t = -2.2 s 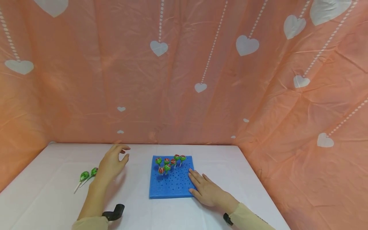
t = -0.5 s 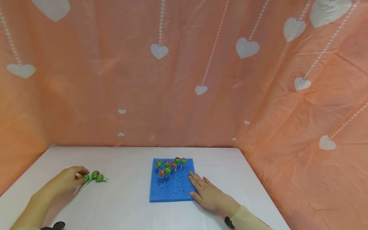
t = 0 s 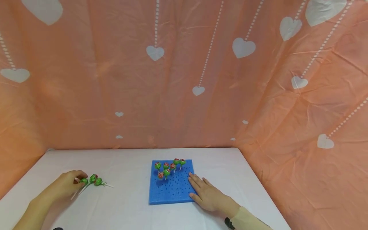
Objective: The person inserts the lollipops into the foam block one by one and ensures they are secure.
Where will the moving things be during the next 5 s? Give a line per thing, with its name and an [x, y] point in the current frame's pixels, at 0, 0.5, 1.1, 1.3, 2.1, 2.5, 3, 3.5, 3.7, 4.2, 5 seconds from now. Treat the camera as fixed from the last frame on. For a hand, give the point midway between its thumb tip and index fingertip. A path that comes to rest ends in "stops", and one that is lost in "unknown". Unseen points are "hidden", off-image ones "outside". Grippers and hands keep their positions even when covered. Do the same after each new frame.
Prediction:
green and red wrapped lollipop: [84, 182] [82, 179] [87, 174] [92, 172] [117, 164] [130, 163] [142, 162] [154, 162] [158, 163] [168, 165] [173, 168]
left hand: [84, 181] [82, 178] [86, 175] [91, 173] [116, 165] [129, 163] [142, 162] [152, 162] [157, 163] [167, 166] [172, 170]

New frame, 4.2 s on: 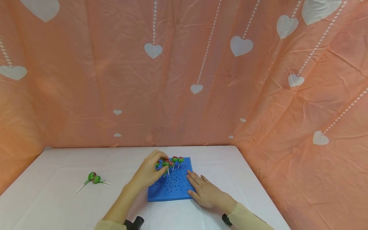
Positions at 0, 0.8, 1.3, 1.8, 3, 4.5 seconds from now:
green and red wrapped lollipop: [166, 163] [171, 166] [171, 167] stops
left hand: [166, 164] [171, 168] [170, 169] [171, 171] [171, 170] [134, 159]

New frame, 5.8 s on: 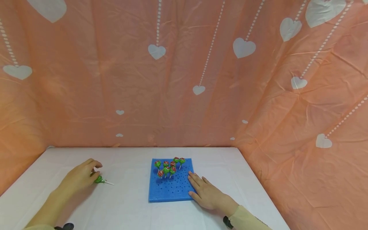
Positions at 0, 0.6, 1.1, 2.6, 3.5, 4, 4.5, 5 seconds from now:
green and red wrapped lollipop: [93, 174] [93, 175] [94, 175] [106, 163] [136, 163] [153, 165] [163, 164] [172, 163]
left hand: [99, 170] [93, 174] [94, 173] [105, 164] [135, 164] [151, 166] [162, 165] [172, 164]

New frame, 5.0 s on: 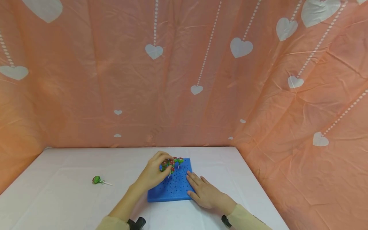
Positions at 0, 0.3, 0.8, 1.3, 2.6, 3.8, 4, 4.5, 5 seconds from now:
green and red wrapped lollipop: [170, 162] [174, 162] [177, 164] [177, 166] [178, 168] stops
left hand: [170, 164] [174, 164] [176, 165] [176, 167] [177, 170] [153, 159] [144, 158] [126, 161] [107, 165]

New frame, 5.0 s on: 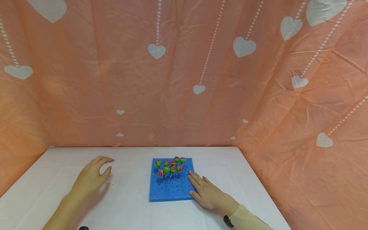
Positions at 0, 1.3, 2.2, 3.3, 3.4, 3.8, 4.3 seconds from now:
green and red wrapped lollipop: hidden [100, 178] [104, 176] [127, 170] [129, 170] [138, 171] [147, 170]
left hand: [110, 164] [99, 178] [103, 177] [125, 170] [128, 171] [136, 171] [146, 170]

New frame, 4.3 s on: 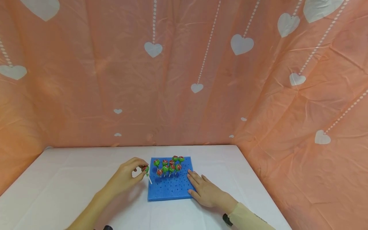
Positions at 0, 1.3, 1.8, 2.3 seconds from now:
green and red wrapped lollipop: [145, 170] [175, 165] [182, 164] hidden
left hand: [145, 169] [174, 164] [182, 165] unknown

